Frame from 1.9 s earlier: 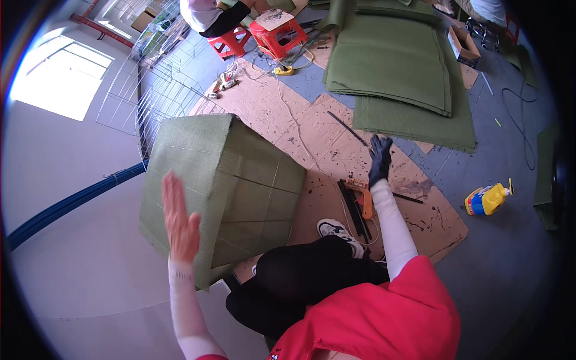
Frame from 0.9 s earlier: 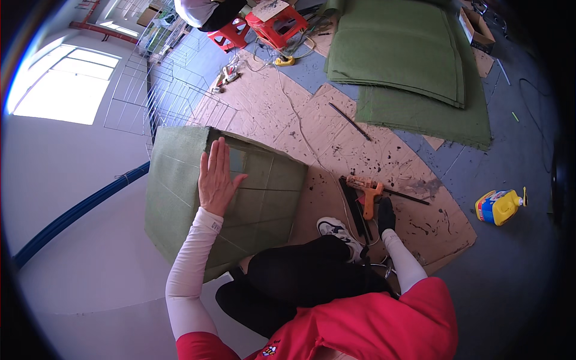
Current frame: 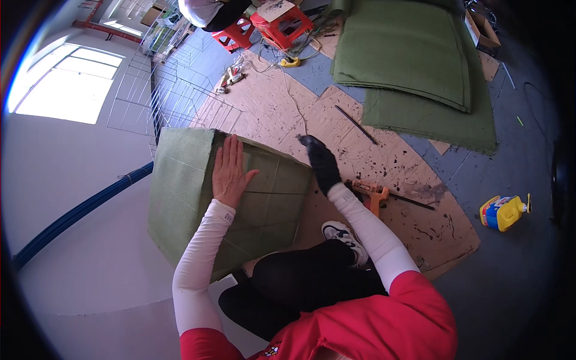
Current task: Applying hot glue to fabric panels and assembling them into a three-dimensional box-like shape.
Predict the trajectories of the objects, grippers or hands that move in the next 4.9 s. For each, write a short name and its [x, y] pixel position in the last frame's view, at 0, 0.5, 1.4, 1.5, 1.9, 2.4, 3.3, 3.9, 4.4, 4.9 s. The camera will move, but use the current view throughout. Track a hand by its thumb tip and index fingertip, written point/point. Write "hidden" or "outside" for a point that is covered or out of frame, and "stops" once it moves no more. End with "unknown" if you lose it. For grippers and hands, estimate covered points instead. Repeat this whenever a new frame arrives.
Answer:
left hand: [252, 173]/[233, 142] [261, 174]/[238, 147] [264, 171]/[245, 156] [264, 171]/[245, 156] [264, 172]/[247, 157] [259, 175]/[240, 159] [263, 171]/[247, 153] stops
right hand: [302, 149]/[299, 142] [221, 134]/[215, 128] [210, 121]/[218, 119] [210, 121]/[219, 118] [212, 120]/[225, 114] [224, 108]/[228, 108] unknown

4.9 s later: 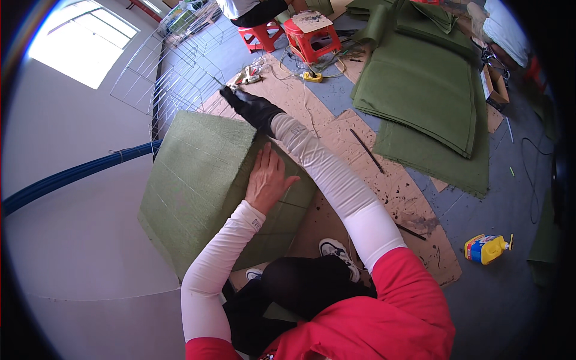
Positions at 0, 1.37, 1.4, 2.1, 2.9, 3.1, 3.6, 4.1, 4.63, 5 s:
orange hot glue gun: [390, 212] [390, 212] [390, 212] [371, 259] [472, 236] [433, 240] [331, 242] [302, 230] [276, 245] [282, 220]
green fabric-covered wire box: [227, 189] [263, 207] [256, 212] [217, 219] [248, 220] [234, 228] [213, 230] [214, 219] [209, 227] [220, 233]
left hand: [293, 179]/[276, 158] [288, 167]/[274, 153] [291, 166]/[278, 152] [269, 198]/[251, 164] [238, 218]/[229, 195] [245, 228]/[228, 208] [236, 213]/[228, 190] [247, 185]/[243, 162] [238, 208]/[232, 189] [231, 211]/[230, 199]
right hand: [218, 101]/[234, 93] [375, 228]/[376, 238] [375, 231]/[376, 241] [372, 217]/[373, 217] [456, 214]/[437, 193] [414, 218]/[413, 198] [342, 219]/[332, 195] [316, 206]/[306, 189] [293, 222]/[285, 208] [289, 221]/[280, 208]

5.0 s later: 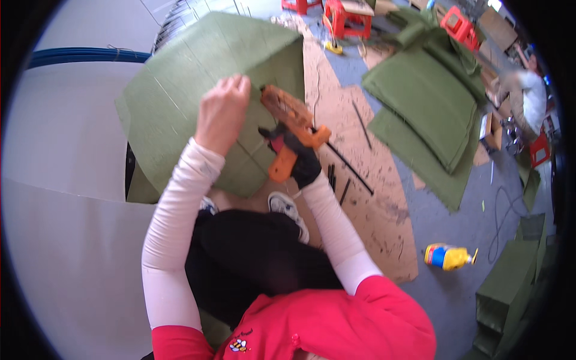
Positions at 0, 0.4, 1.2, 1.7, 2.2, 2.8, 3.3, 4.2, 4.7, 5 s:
orange hot glue gun: [292, 118] [296, 134] [262, 139] [256, 140] [256, 141] [247, 147] [235, 156] [199, 189] [189, 198] [192, 198]
green fabric-covered wire box: [220, 103] [230, 114] [218, 137] [215, 139] [212, 142] [209, 143] [206, 144] [208, 134] [208, 134] [219, 128]
left hand: [236, 96]/[242, 82] [178, 93]/[183, 93] [176, 79]/[173, 83] [171, 82]/[170, 86] [166, 89]/[166, 93] unknown
right hand: [287, 135]/[280, 121] [282, 142]/[279, 127] [277, 140]/[275, 125] [267, 145]/[268, 132] [272, 141]/[271, 132] [264, 149]/[265, 135] [255, 157]/[254, 146] [234, 187]/[232, 174] [226, 197]/[224, 182] [223, 200]/[223, 187]

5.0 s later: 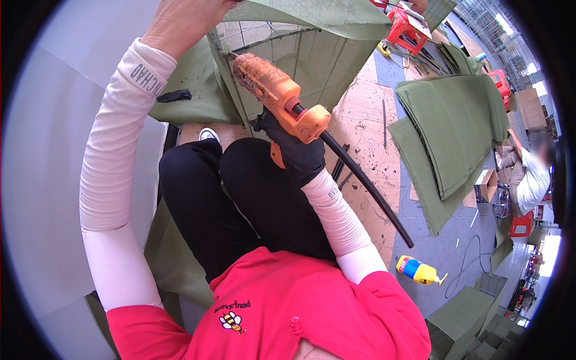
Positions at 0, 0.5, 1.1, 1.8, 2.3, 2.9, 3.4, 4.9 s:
orange hot glue gun: [275, 92] [269, 90] [270, 90] [275, 88] [282, 84] [296, 80] [307, 76] [319, 74]
green fabric-covered wire box: [288, 54] [279, 53] [278, 53] [279, 50] [279, 45] [280, 40] [270, 54] [272, 51]
right hand: [258, 127]/[262, 114] [260, 124]/[260, 112] [261, 125]/[265, 111] [266, 128]/[262, 108] [277, 123]/[271, 105] [285, 107]/[284, 104] [294, 103]/[297, 92] [306, 97]/[305, 91]

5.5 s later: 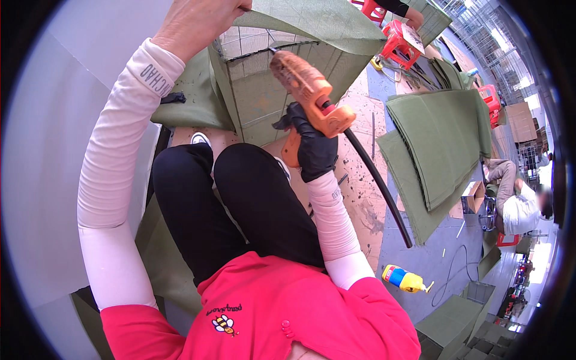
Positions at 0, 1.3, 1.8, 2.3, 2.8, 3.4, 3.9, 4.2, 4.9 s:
orange hot glue gun: [307, 87] [272, 96] [314, 84] [336, 83] [329, 84] [353, 82] [347, 82] stops
green fabric-covered wire box: [270, 63] [290, 59] [279, 61] [286, 62] stops
right hand: [293, 113]/[292, 108] [259, 126]/[263, 118] [298, 109]/[298, 103] [317, 104]/[319, 97] [314, 105]/[317, 97] [335, 97]/[338, 91] [330, 98]/[333, 93] [329, 99]/[332, 93] [325, 102]/[329, 94]

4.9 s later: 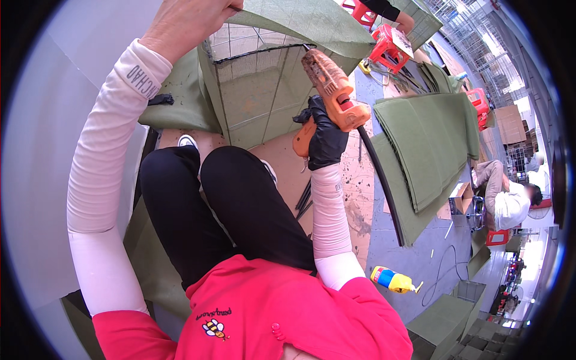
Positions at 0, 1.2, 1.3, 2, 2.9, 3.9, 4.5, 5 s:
orange hot glue gun: [331, 85] [337, 213] [332, 220] [325, 203] stops
green fabric-covered wire box: [275, 65] [276, 39] [277, 42] [267, 36] [258, 34] [263, 28] [255, 29] [260, 29]
left hand: [230, 9]/[228, 8] [188, 86]/[195, 75] [191, 87]/[197, 75] [194, 87]/[197, 77] [201, 87]/[206, 79] [262, 70]/[246, 45] [224, 79]/[218, 68] [215, 81]/[214, 67]
right hand: [310, 103]/[315, 96] [336, 217]/[336, 207] [331, 231]/[339, 221] [353, 29]/[364, 20] [284, 42]/[307, 11] [315, 23]/[306, 7] [260, 67]/[264, 49] [241, 78]/[237, 64]

